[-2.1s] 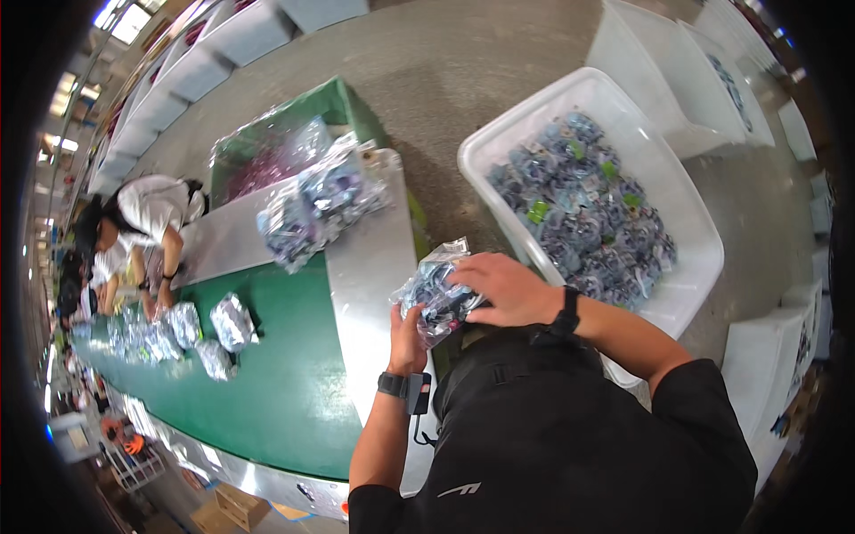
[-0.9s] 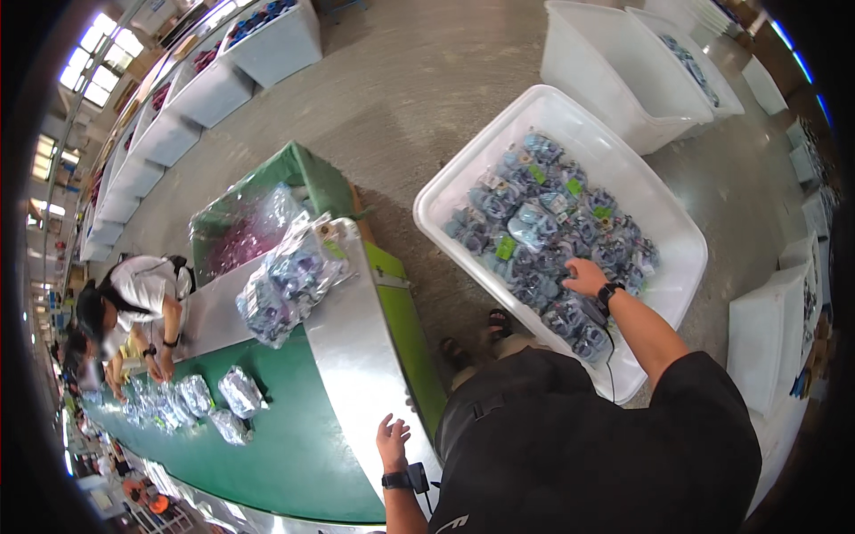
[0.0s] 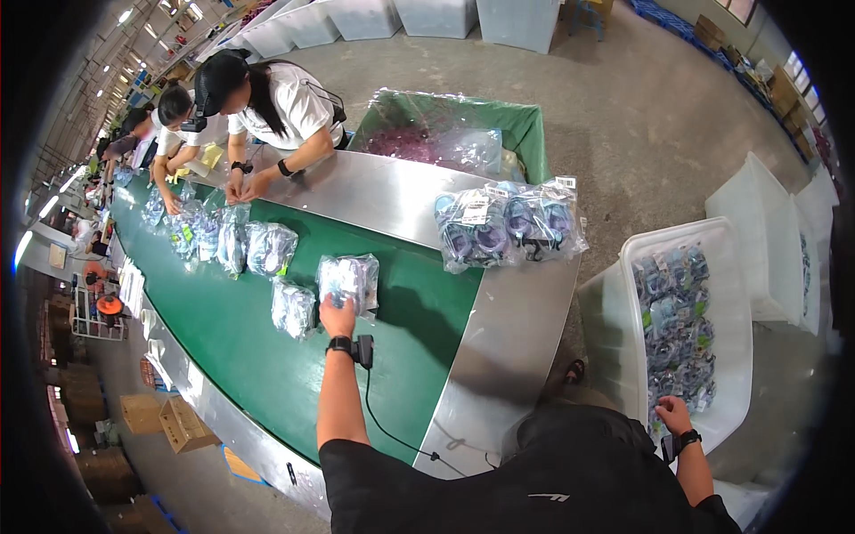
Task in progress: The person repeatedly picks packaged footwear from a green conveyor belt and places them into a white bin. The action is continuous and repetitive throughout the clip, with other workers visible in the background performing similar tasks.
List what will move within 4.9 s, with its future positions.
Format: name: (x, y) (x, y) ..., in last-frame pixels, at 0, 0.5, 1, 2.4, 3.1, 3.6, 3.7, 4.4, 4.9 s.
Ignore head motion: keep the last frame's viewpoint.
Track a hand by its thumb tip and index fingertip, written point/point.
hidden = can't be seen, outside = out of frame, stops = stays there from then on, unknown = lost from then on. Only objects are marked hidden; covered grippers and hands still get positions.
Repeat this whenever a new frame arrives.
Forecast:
bagged pair of blue shoes: (347, 283) (367, 283) (451, 349) (662, 358) (684, 309) stops
bagged pair of blue shoes: (294, 308) (294, 308) (294, 308) (294, 308) (294, 308) (294, 308) (294, 308) (336, 323) (393, 359)
left hand: (349, 300)/(331, 295) (373, 303)/(352, 305) (424, 366)/(412, 356) (606, 378)/(597, 367) (508, 416)/(498, 408) (478, 400)/(467, 393) (461, 393)/(450, 386) (356, 336)/(328, 329) (434, 375)/(404, 372)
right hand: (659, 409)/(661, 403) (651, 420)/(655, 412) (646, 419)/(648, 412) (689, 373)/(694, 354) (679, 370)/(684, 359) (649, 411)/(653, 406) (649, 410)/(651, 406) (651, 402)/(653, 395) (642, 398)/(642, 391)

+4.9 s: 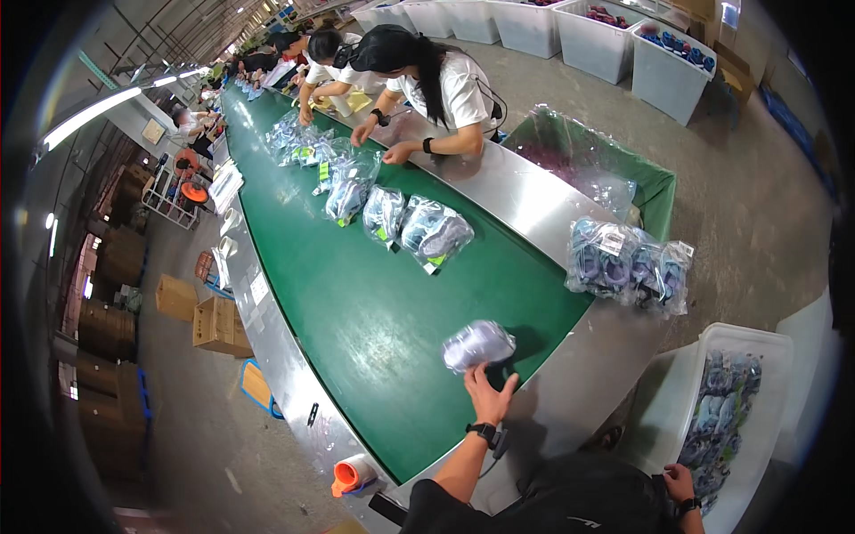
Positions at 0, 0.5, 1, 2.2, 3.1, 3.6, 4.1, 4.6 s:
bagged pair of blue shoes: (478, 347) (488, 367) (610, 400) (748, 409) stops
bagged pair of blue shoes: (436, 232) (436, 232) (436, 232) (436, 232) (436, 232) (436, 232) (475, 257) (505, 325)
left hand: (511, 376)/(483, 363) (476, 369)/(492, 363) (630, 391)/(647, 400) (577, 446)/(564, 436) (526, 380)/(514, 370) (495, 293)/(476, 279) (500, 297)/(479, 270) (512, 340)/(516, 336)
right hand: (665, 476)/(668, 471) (670, 458)/(674, 451) (672, 455)/(696, 420) (735, 460)/(744, 450) (670, 486)/(672, 483) (674, 487)/(677, 482) (673, 493)/(676, 488) (671, 486)/(673, 482)

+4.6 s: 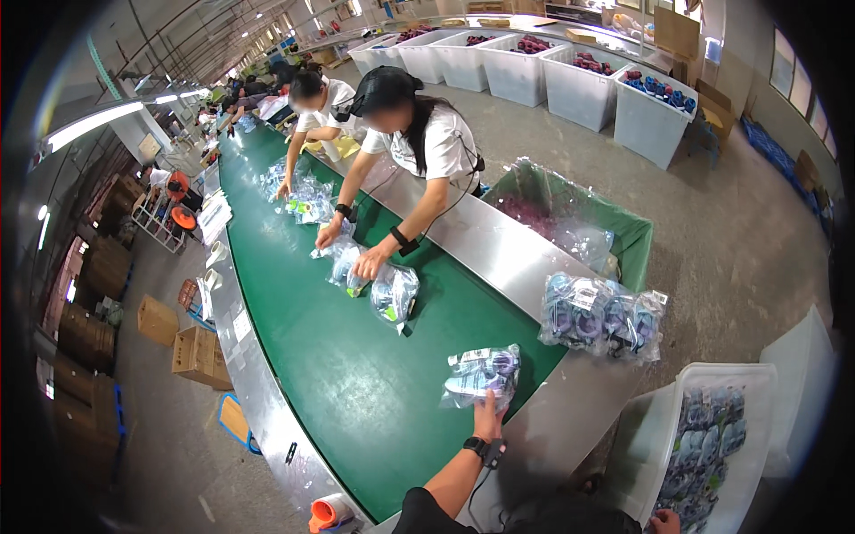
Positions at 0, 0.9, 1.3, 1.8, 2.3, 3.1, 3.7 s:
bagged pair of blue shoes: (481, 376) (598, 431) (646, 467) (660, 519) (650, 504) (722, 472) (722, 472)
left hand: (487, 391)/(492, 386) (587, 427)/(599, 426) (649, 469)/(644, 475) (554, 477)/(544, 469) (518, 490)/(509, 478) (512, 494)/(504, 485) (517, 476)/(507, 469)
right hand: (654, 518)/(656, 515) (646, 488)/(665, 457) (662, 502)/(683, 475) (669, 532)/(682, 518) (666, 526)/(679, 509) (706, 515)/(716, 506) outside

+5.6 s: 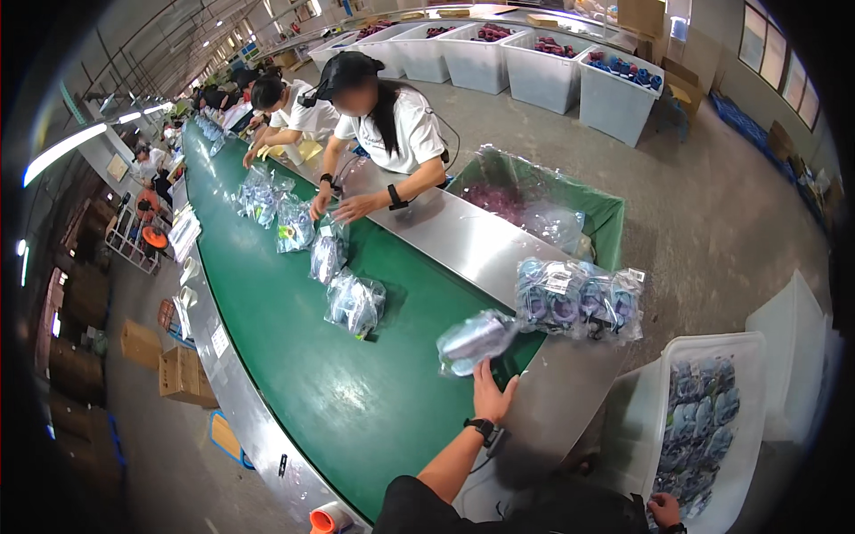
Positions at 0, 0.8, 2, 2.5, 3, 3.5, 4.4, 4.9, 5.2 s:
bagged pair of blue shoes: (477, 342) (501, 381) (683, 470) (697, 451) stops
bagged pair of blue shoes: (355, 302) (355, 302) (355, 302) (355, 302) (355, 302) (355, 302) (418, 343) (446, 385) (452, 389)
left hand: (513, 377)/(488, 360) (484, 379)/(510, 370) (585, 460)/(580, 458) (538, 474)/(529, 469) (520, 460)/(512, 456) (462, 406)/(453, 401) (447, 363)/(426, 355) (433, 388)/(450, 380) (431, 395)/(448, 385)
right hand: (651, 502)/(654, 495) (662, 476)/(666, 468) (695, 494)/(705, 483) (680, 493)/(685, 489) (651, 513)/(653, 513) (655, 503)/(656, 502) (657, 484)/(660, 479) (655, 485)/(658, 480) (647, 485)/(651, 481)

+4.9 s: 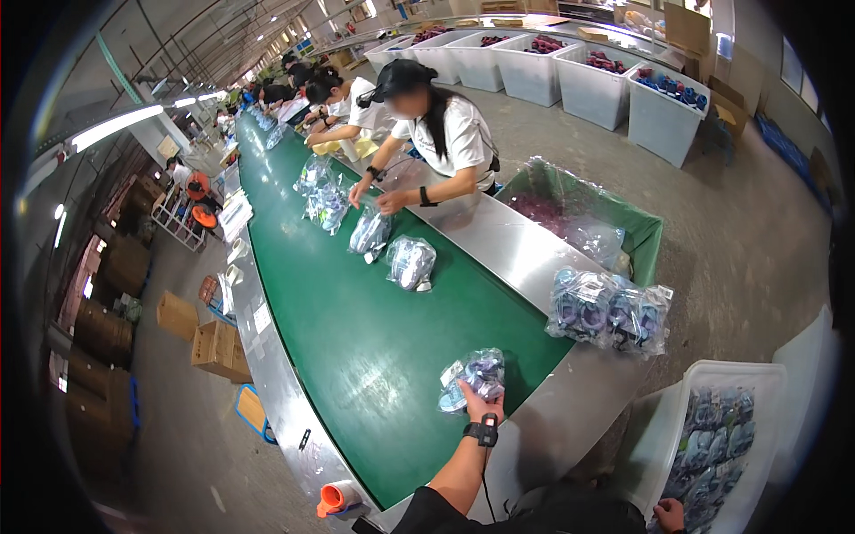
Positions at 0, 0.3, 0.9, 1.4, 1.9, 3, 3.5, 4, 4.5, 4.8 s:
bagged pair of blue shoes: (474, 379) (477, 382) (628, 469) (638, 506) (688, 486) stops
bagged pair of blue shoes: (412, 262) (412, 262) (412, 262) (412, 262) (412, 262) (412, 262) (412, 262) (438, 282) (462, 293) (496, 332)
left hand: (461, 381)/(479, 376) (458, 386)/(475, 379) (638, 460)/(647, 466) (610, 490)/(605, 486) (537, 495)/(530, 491) (504, 447)/(501, 444) (476, 363)/(470, 360) (440, 298)/(425, 290) (487, 321)/(469, 308) (495, 343)/(493, 339)
right hand: (658, 507)/(662, 502) (650, 506)/(655, 502) (645, 507)/(667, 477) (664, 528)/(676, 514) (670, 531)/(683, 519) (650, 514)/(652, 513) (665, 504)/(668, 499) (655, 525)/(659, 521) (650, 516)/(654, 514) (650, 514)/(655, 509)

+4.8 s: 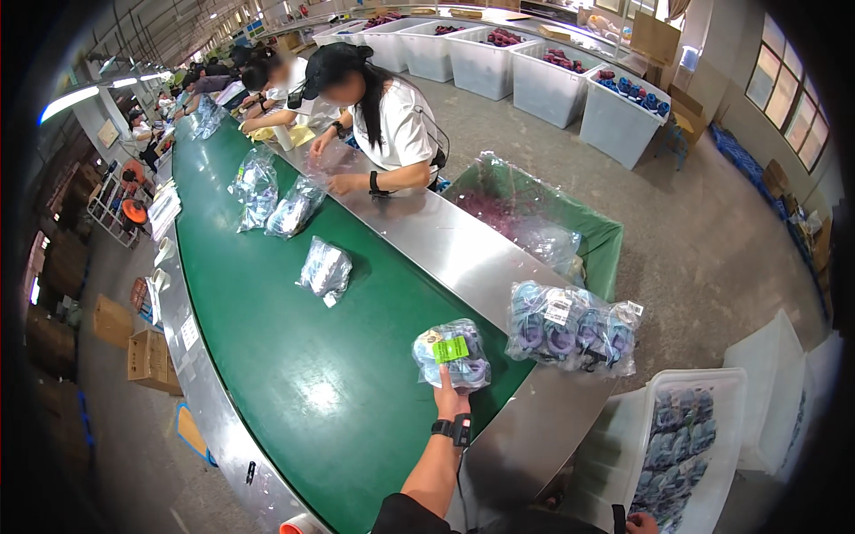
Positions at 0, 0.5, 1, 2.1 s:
bagged pair of blue shoes: (450, 355) (492, 404) (601, 496) (654, 496)
left hand: (449, 367)/(446, 360) (457, 404)/(480, 393) (595, 477)/(604, 481) (525, 517)/(515, 509)
right hand: (626, 522)/(630, 516) (624, 509)/(628, 500) (620, 528)/(642, 494) (632, 533)/(641, 522)

